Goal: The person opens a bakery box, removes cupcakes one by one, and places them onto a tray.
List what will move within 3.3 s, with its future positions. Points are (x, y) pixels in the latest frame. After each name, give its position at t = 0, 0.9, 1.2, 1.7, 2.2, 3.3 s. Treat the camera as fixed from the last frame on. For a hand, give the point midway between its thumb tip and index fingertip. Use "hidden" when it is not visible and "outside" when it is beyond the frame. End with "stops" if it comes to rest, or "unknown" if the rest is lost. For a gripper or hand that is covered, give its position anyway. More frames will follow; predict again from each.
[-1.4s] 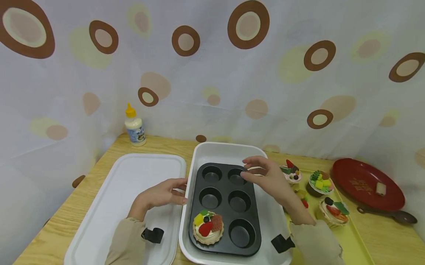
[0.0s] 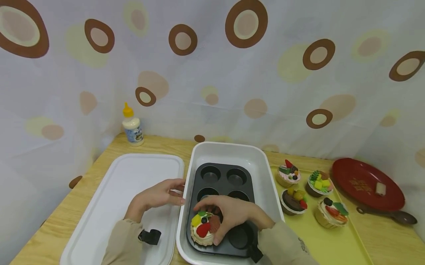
cream cupcake with strawberry and yellow fruit: (205, 229) (206, 228) (205, 228) (205, 227) (204, 213) (248, 193)
right hand: (209, 220) (210, 225) (210, 223) (210, 222) (209, 210) (253, 186)

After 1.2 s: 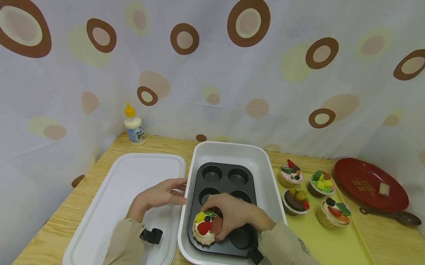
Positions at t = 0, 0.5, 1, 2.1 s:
cream cupcake with strawberry and yellow fruit: (207, 227) (206, 226) (206, 212) (250, 193)
right hand: (212, 223) (212, 222) (210, 209) (255, 186)

